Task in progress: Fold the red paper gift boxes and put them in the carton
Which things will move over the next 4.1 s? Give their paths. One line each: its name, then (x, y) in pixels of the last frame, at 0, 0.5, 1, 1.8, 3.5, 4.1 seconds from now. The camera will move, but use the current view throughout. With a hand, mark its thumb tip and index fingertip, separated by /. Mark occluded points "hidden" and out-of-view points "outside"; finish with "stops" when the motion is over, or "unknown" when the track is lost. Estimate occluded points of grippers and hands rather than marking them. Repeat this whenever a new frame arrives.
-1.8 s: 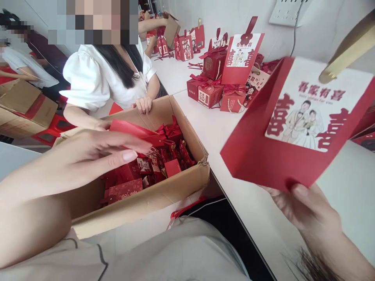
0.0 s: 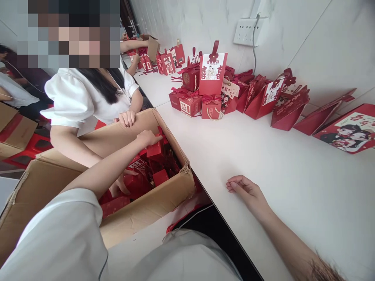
red gift box with gold strap and white wedding print: (155, 150) (167, 155) (167, 157) (166, 159) hidden hidden
red gift box with red strap and cartoon couple: (348, 130) (348, 130) (348, 130) (348, 130) (348, 130) outside
left hand: (166, 137)/(153, 143) (173, 166)/(168, 143) unknown
right hand: (233, 183)/(229, 183) (232, 183)/(228, 183) (231, 183)/(227, 184) (230, 184)/(226, 186) outside outside/(368, 131)

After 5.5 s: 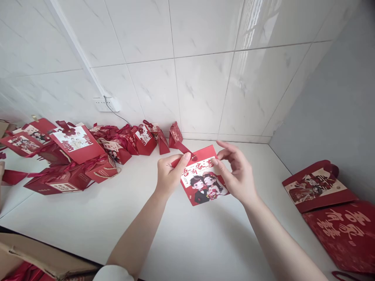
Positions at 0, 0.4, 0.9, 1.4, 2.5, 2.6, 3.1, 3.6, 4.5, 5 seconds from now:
red gift box with red strap and cartoon couple: (203, 177) (202, 186) (206, 185) (206, 203) (205, 203) (205, 203) (202, 205) (201, 189) (202, 190) (198, 176)
left hand: (190, 155)/(181, 172) (189, 156)/(177, 174) (195, 159)/(182, 175) (200, 168)/(193, 178) (195, 167)/(185, 178) (195, 166)/(185, 178) (193, 168)/(186, 180) (193, 161)/(179, 174) (195, 164)/(193, 172) (197, 167)/(196, 167)
right hand: (216, 161)/(217, 143) (207, 171)/(197, 160) (209, 167)/(203, 162) (211, 167)/(209, 154) (202, 176)/(196, 172) (202, 176)/(196, 172) (203, 177)/(192, 179) (198, 175)/(200, 164) (202, 173)/(199, 167) (207, 164)/(205, 163)

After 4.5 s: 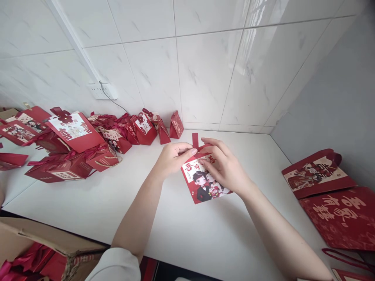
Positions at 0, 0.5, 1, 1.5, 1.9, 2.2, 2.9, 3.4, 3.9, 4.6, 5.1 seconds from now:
red gift box with red strap and cartoon couple: (205, 176) (199, 165) (197, 164) (196, 165) (199, 165) (200, 166) (202, 167) (202, 167) (200, 153) (201, 153) (202, 157)
left hand: (198, 151)/(195, 160) (198, 155)/(197, 156) (198, 154)/(198, 154) (197, 153)/(197, 152) (198, 155)/(199, 155) (198, 157)/(200, 156) (202, 159)/(203, 158) (202, 156)/(200, 160) (191, 152)/(187, 147) (194, 159)/(196, 156) (194, 170)/(196, 161)
right hand: (205, 160)/(201, 154) (208, 152)/(206, 151) (206, 160)/(203, 154) (204, 161)/(204, 155) (204, 157)/(207, 153) (204, 157)/(204, 158) (208, 152)/(207, 153) (205, 156)/(208, 159) (208, 154)/(208, 148) (210, 156)/(204, 154) unknown

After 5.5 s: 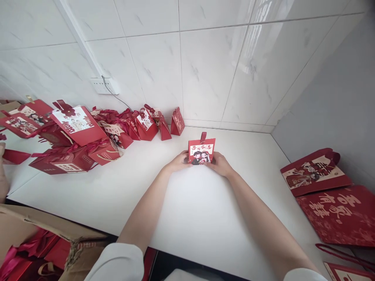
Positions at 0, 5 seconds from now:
right hand: (205, 162)/(204, 157) (342, 139)/(300, 190)

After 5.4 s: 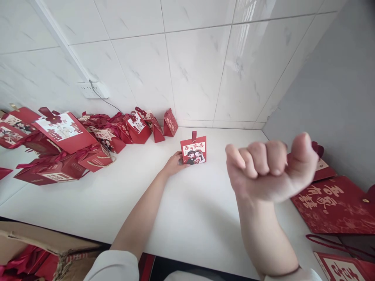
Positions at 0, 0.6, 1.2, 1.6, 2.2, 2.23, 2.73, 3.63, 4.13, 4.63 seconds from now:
right hand: (295, 131)/(268, 167) (201, 149)/(198, 147) (201, 151)/(203, 141) (197, 155)/(199, 145) (201, 152)/(201, 146) (201, 152)/(201, 145) (187, 161)/(190, 147) (194, 155)/(196, 143) (199, 152)/(197, 142) (198, 152)/(195, 144)

